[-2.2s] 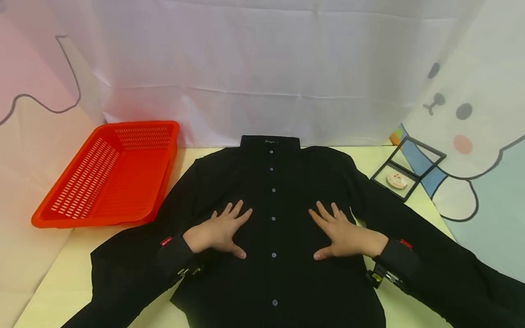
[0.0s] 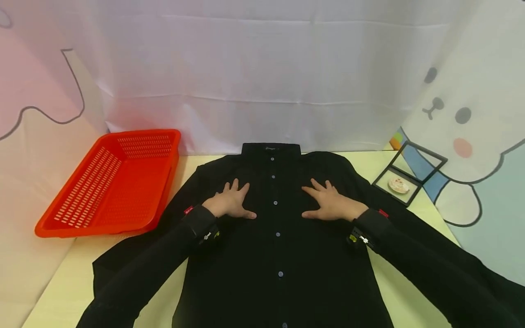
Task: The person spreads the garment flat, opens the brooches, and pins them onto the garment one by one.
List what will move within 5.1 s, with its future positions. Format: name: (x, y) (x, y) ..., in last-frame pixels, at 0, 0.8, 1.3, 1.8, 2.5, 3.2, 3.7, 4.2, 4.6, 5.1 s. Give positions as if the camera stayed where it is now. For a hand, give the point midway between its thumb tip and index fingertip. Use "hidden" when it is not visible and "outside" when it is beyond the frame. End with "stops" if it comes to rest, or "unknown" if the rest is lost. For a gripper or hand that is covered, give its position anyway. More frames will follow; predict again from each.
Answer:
left hand: (252, 199) (248, 192) (239, 187) (237, 188) (244, 194) (251, 206) unknown

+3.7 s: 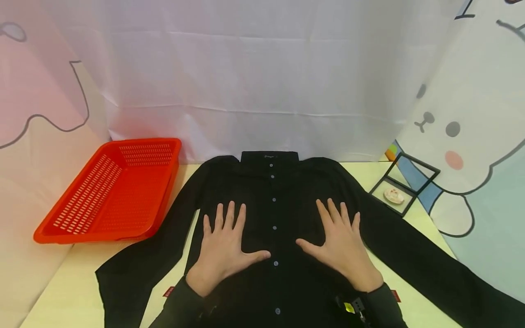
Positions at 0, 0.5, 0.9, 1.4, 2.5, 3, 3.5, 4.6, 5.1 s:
round white brooch: (394, 196) (394, 196) (394, 196) (394, 196) (392, 194) (393, 194) (393, 193) (335, 195) (293, 216)
right hand: (308, 220) (332, 220) (364, 209) (385, 195) (391, 190) (394, 199) (395, 201) (331, 198) (292, 218)

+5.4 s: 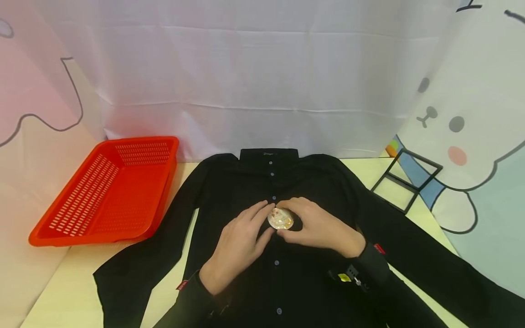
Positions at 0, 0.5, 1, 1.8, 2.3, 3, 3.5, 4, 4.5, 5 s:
round white brooch: (280, 219) (275, 221) (274, 216) (275, 219) (273, 216) (276, 216) (276, 217) (273, 215) (262, 205) (251, 196)
left hand: (272, 217) (266, 219) (267, 221) (271, 221) (271, 221) (267, 217) (268, 217) (265, 217) (252, 206) (241, 198)
right hand: (278, 220) (271, 223) (274, 222) (276, 219) (272, 220) (277, 215) (275, 219) (273, 217) (261, 209) (258, 189)

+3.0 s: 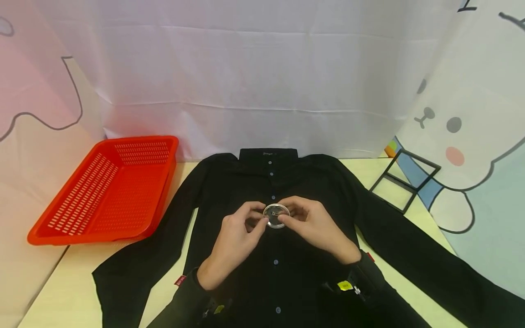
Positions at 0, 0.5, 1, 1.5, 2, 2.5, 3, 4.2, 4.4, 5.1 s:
round white brooch: (276, 216) (275, 217) (272, 215) (261, 205) (251, 195) (242, 191) (236, 192) (234, 182) stops
left hand: (267, 217) (268, 217) (264, 216) (252, 205) (240, 197) (240, 189) (241, 191) (236, 181) (235, 181) (238, 185)
right hand: (276, 215) (275, 218) (273, 217) (260, 209) (258, 188) (249, 187) (243, 190) (243, 182) stops

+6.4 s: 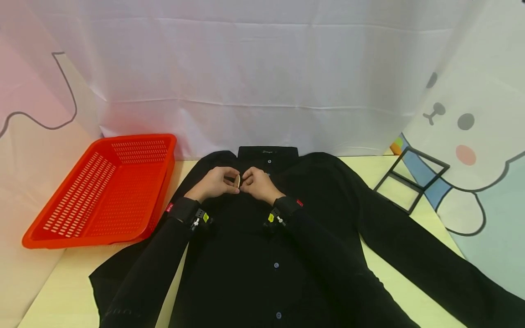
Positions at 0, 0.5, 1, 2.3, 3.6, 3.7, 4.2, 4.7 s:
right hand: (241, 184) (240, 186) (240, 189) (239, 192) (234, 191) stops

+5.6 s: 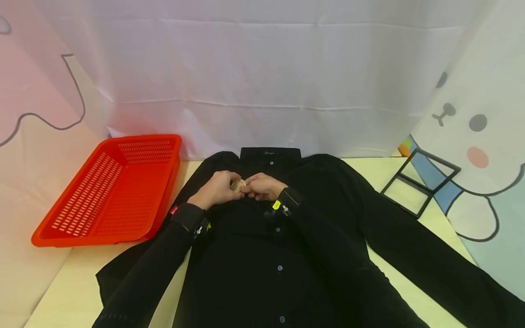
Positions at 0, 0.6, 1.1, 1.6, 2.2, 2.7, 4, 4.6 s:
right hand: (238, 190) (238, 188) (237, 188) (237, 193) (243, 189) (243, 190) (303, 179) (305, 177)

